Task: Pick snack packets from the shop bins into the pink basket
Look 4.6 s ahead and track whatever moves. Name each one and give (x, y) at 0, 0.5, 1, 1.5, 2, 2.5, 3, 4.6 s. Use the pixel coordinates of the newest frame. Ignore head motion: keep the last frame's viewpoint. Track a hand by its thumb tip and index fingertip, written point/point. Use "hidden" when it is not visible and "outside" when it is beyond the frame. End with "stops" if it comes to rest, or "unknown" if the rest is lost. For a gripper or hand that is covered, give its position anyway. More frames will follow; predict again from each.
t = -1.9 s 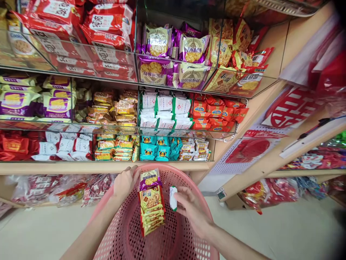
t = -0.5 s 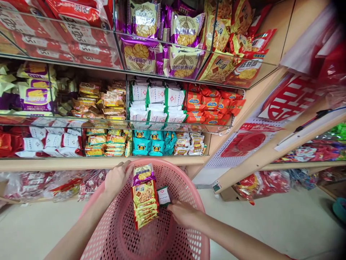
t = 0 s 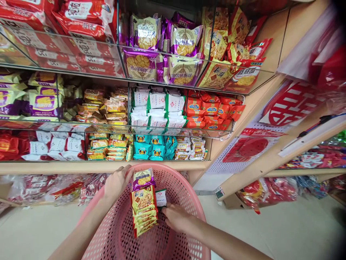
pink plastic basket: (147, 218) (146, 202) (147, 195) (146, 196) (145, 198) (145, 214) (145, 215) (146, 194)
white and green snack packet: hidden hidden hidden hidden (174, 103) (165, 179) (163, 196) hidden

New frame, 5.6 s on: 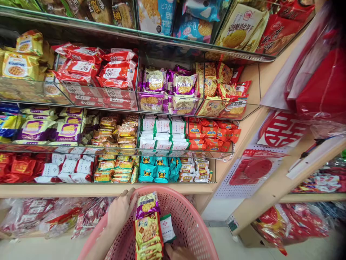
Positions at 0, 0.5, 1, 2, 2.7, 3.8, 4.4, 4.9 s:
pink plastic basket: (150, 231) (150, 230) (152, 218) (150, 218) (150, 224) (151, 233) (152, 239) (151, 233)
white and green snack packet: hidden hidden hidden (176, 127) (175, 126) (180, 194) (175, 231) (170, 229)
right hand: outside/(165, 251) outside/(172, 257) (171, 232)/(166, 226) (172, 127)/(171, 130) (170, 124)/(170, 127) (183, 176)/(187, 184) (175, 214)/(178, 218) (169, 212)/(168, 215)

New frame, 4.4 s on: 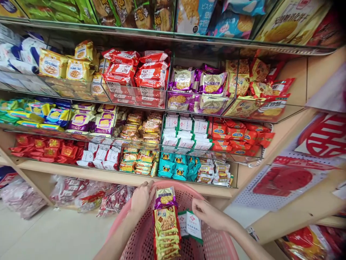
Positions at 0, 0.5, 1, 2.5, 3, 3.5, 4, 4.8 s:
pink plastic basket: (171, 228) (170, 223) (169, 220) (169, 220) (170, 218) (169, 218) (169, 221) (170, 222)
white and green snack packet: (194, 226) (186, 224) (186, 224) (184, 220) stops
right hand: (194, 210)/(197, 214) (186, 208)/(186, 210) (188, 208)/(182, 209) (181, 254)/(179, 254) (196, 169)/(188, 171) (204, 128)/(196, 120) (201, 129)/(195, 119) (206, 127)/(198, 117)

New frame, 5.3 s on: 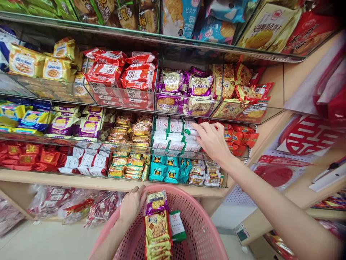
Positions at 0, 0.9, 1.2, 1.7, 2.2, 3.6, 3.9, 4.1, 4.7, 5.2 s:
pink plastic basket: (161, 230) (162, 246) (162, 246) (161, 243) (161, 250) (160, 241) (159, 235) (160, 235) (159, 233) (159, 248)
white and green snack packet: (190, 129) (188, 218) (185, 224) (177, 222) (177, 220) (177, 223) (176, 223) (177, 222) stops
right hand: (199, 134)/(192, 124) (188, 217)/(191, 197) (187, 224)/(181, 199) (178, 221)/(172, 216) (178, 218)/(170, 210) outside outside/(172, 256) outside/(171, 253) (187, 254)/(175, 251) (189, 255)/(176, 250)

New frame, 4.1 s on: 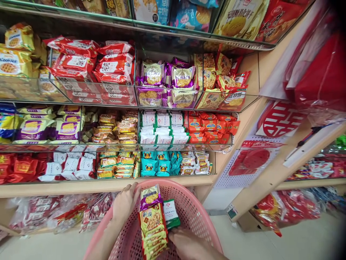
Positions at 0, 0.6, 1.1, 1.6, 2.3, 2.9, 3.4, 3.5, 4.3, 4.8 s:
pink plastic basket: (155, 227) (154, 226) (154, 240) (155, 227) (154, 214) stops
right hand: (177, 251)/(167, 242) (182, 240)/(171, 240) (183, 240)/(171, 238) (180, 199)/(173, 205) (159, 122)/(158, 114) (159, 123)/(159, 115) (163, 123)/(161, 116) stops

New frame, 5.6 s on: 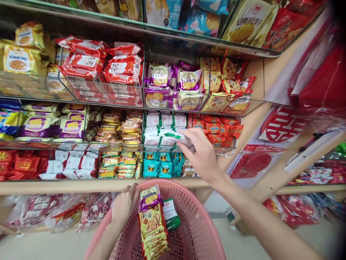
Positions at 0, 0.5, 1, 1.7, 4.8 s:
pink plastic basket: (156, 227) (155, 235) (154, 234) (154, 236) (156, 210)
white and green snack packet: (174, 136) (177, 206) (175, 206) (173, 207) (172, 207)
right hand: (180, 143)/(176, 134) (178, 205)/(177, 204) unknown

